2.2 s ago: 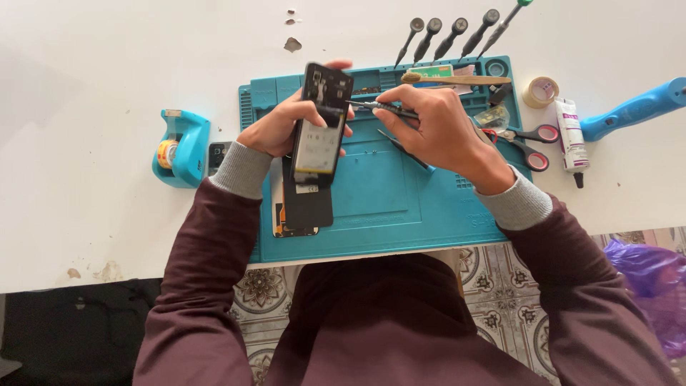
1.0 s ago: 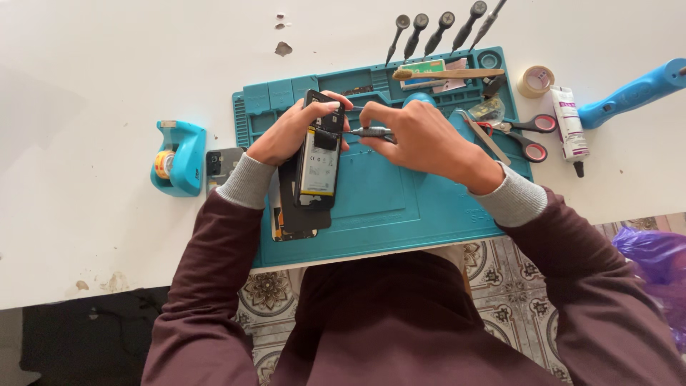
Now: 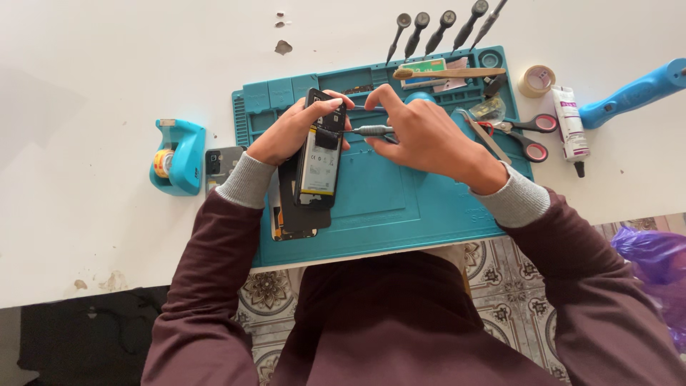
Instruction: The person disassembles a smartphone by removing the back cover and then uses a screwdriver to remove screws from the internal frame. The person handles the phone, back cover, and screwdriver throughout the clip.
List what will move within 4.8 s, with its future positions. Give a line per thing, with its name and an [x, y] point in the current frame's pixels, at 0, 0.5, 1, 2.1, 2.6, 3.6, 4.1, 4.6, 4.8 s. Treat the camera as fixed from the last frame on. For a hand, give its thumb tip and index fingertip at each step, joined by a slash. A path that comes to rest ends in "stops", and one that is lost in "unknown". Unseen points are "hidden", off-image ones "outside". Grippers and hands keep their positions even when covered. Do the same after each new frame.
dark grey precision screwdriver: [375, 131] [374, 130] [374, 129] [393, 140] [388, 141] [386, 132] [380, 136] [371, 131] [371, 132]
left hand: [332, 101]/[348, 104] [333, 101]/[348, 104] [333, 101]/[348, 104] [334, 102]/[349, 105] [334, 102]/[349, 105] [335, 102]/[349, 106] [333, 102]/[350, 106] [314, 86]/[357, 117] [315, 87]/[356, 117]
right hand: [365, 145]/[373, 102] [364, 147]/[374, 97] [365, 141]/[374, 95] [389, 145]/[373, 129] [388, 144]/[366, 130] [391, 133]/[389, 130] [380, 136]/[374, 133] [365, 144]/[352, 126] [363, 144]/[351, 127]

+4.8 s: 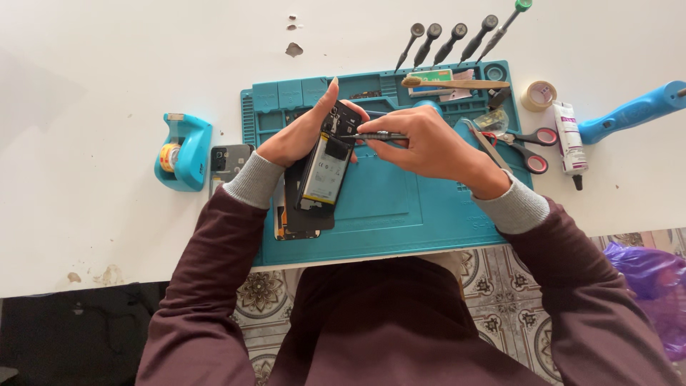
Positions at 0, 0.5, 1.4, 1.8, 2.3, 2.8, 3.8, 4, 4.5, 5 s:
dark grey precision screwdriver: [381, 136] [386, 137] [388, 136] [382, 139] [380, 138] [378, 137] [391, 137] [398, 133] [405, 132] [406, 133]
right hand: [372, 147]/[361, 130] [368, 141]/[377, 137] [366, 138]/[376, 133] [367, 150]/[366, 129] [365, 154]/[382, 106] [370, 148]/[385, 105] [376, 137]/[385, 109] [381, 142]/[392, 117] [387, 143]/[395, 131] [388, 142]/[398, 130]

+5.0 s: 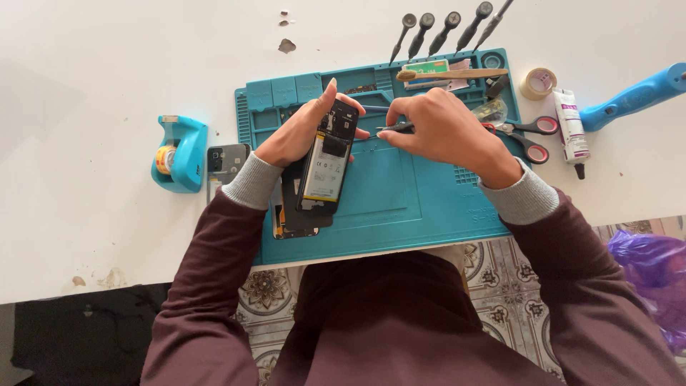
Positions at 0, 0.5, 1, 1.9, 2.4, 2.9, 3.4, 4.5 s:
dark grey precision screwdriver: [402, 127] [403, 128] [404, 124] [405, 123] [406, 122] [378, 115] [368, 131] [382, 130]
right hand: [384, 137]/[394, 124] [384, 137]/[396, 125] [383, 126]/[401, 124] [385, 119]/[404, 122] [385, 123]/[403, 121] [373, 128]/[374, 112] [360, 140]/[358, 123] [362, 139]/[367, 124]

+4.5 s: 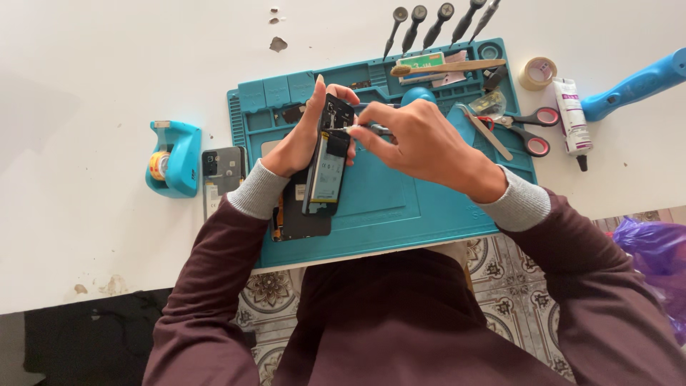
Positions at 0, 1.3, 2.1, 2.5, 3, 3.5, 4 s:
dark grey precision screwdriver: [375, 130] [370, 130] [367, 130] [382, 125] [400, 121] [405, 117] [406, 114]
left hand: [314, 85]/[354, 105] [313, 85]/[354, 106] [312, 85]/[354, 108] [314, 86]/[355, 110] [321, 85]/[356, 101] stops
right hand: [355, 139]/[361, 124] [360, 141]/[377, 96] [365, 147]/[381, 101] [371, 135]/[373, 116] [388, 128]/[398, 114] [392, 123]/[405, 110] [390, 123]/[401, 111]

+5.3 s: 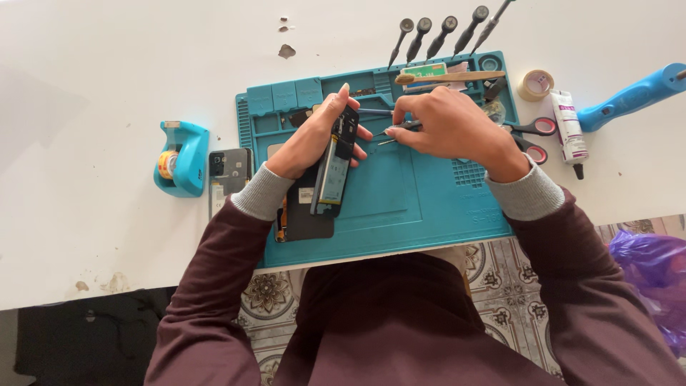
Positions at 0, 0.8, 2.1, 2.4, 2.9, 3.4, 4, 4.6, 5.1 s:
dark grey precision screwdriver: [406, 127] [391, 115] [389, 125] stops
left hand: [341, 91]/[356, 108] [320, 81]/[360, 103] stops
right hand: [393, 135]/[403, 121] [387, 125]/[386, 107] [379, 135]/[381, 119] [376, 133]/[386, 120] [376, 133]/[385, 104] [373, 131]/[378, 119] [373, 132]/[381, 122] [373, 138]/[373, 109] [379, 134]/[383, 120]

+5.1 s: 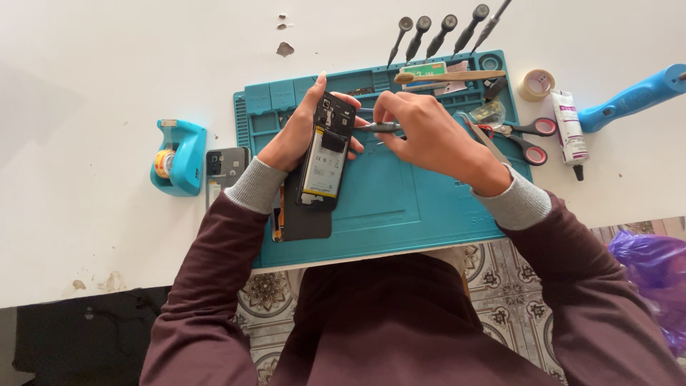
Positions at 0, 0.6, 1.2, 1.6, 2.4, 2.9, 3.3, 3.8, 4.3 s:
dark grey precision screwdriver: [385, 128] [387, 121] [391, 119] [390, 120] [384, 128] [398, 129] [399, 134] [399, 125] [399, 124]
right hand: [377, 134]/[381, 119] [377, 117]/[395, 127] [379, 134]/[389, 114] [377, 134]/[390, 113] [387, 137]/[366, 118] [404, 137]/[382, 120] [399, 142]/[374, 126] [392, 135]/[390, 117] [397, 132]/[393, 112]

